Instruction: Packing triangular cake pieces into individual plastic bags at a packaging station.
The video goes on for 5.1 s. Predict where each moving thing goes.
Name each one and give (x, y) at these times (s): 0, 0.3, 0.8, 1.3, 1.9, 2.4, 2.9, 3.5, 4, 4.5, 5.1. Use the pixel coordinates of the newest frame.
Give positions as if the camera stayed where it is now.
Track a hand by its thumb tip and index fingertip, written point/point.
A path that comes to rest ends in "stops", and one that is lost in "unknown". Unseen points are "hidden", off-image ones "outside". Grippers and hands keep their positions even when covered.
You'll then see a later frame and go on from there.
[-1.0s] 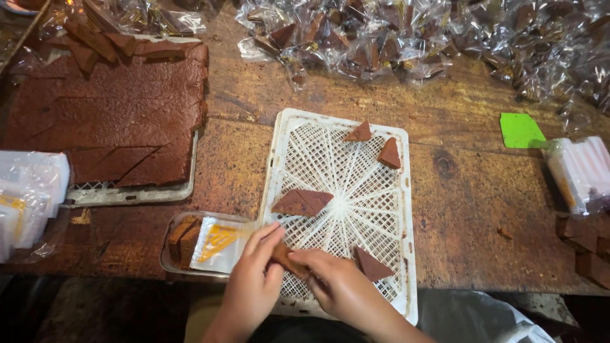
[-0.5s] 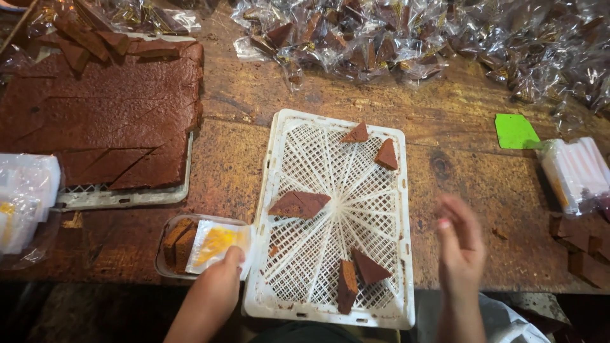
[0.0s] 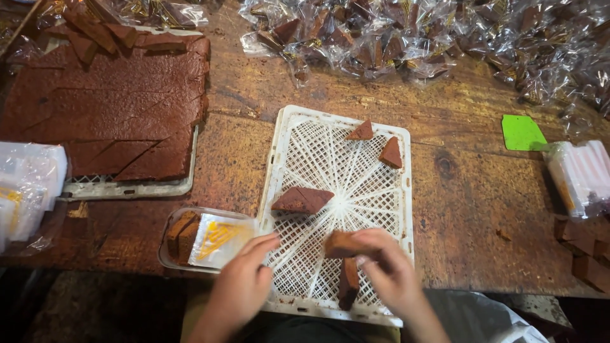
triangular brown cake piece: (345, 245) (319, 240) hidden hidden hidden hidden hidden hidden hidden hidden hidden
triangular brown cake piece: (348, 283) (348, 283) (347, 273) (292, 244) hidden hidden hidden hidden hidden hidden hidden
triangular brown cake piece: (316, 199) (316, 199) (316, 199) (316, 199) (312, 204) (293, 259) hidden hidden hidden hidden hidden
triangular brown cake piece: (292, 202) (292, 202) (292, 202) (292, 202) (292, 202) (292, 202) (292, 202) (276, 245) (286, 257) hidden hidden
triangular brown cake piece: (391, 153) (391, 153) (391, 153) (391, 153) (391, 153) (391, 153) (391, 153) (391, 153) (391, 153) (385, 150) (333, 234)
clear bag with yellow print: (262, 246) (314, 243) hidden hidden hidden hidden hidden hidden hidden hidden hidden
clear bag with yellow print: hidden (222, 243) (225, 240) (290, 240) hidden hidden hidden hidden hidden hidden hidden
clear bag with yellow print: hidden hidden hidden (222, 243) (222, 240) (263, 231) hidden hidden hidden hidden hidden
clear bag with yellow print: hidden hidden hidden hidden hidden (219, 243) (224, 239) (222, 238) (260, 236) hidden hidden
left hand: (262, 268)/(280, 238) (316, 315)/(349, 287) (237, 259)/(244, 252) (304, 289)/(324, 262) (242, 256)/(252, 259) (276, 262)/(291, 224) (249, 265)/(244, 266) (253, 251)/(257, 241) (270, 263)/(281, 227) (240, 266)/(239, 268) (246, 263)/(266, 235)
right hand: (365, 259)/(355, 239) (328, 265)/(331, 237) (331, 291)/(350, 256) (312, 269)/(320, 256) (316, 220)/(305, 195) (301, 266)/(285, 252) (335, 190)/(336, 175) (296, 250)/(283, 241) (297, 273)/(276, 250) (391, 148)/(390, 129) (325, 248)/(319, 217)

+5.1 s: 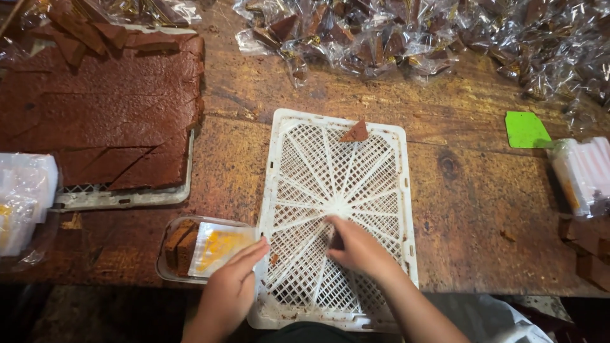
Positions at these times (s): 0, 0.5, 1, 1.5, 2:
triangular brown cake piece: (336, 242) (311, 250) (286, 240) hidden hidden
triangular brown cake piece: (356, 132) (356, 132) (356, 132) (356, 132) (327, 190)
clear bag with yellow print: (227, 248) (300, 244) (289, 239) hidden hidden
left hand: (248, 275)/(268, 245) (300, 285)/(320, 249) (308, 291)/(323, 266) (261, 281)/(245, 284) (242, 269)/(258, 237)
right hand: (329, 257)/(322, 225) (316, 257)/(311, 237) (307, 245)/(312, 218) (348, 153)/(329, 140) (332, 192)/(325, 167)

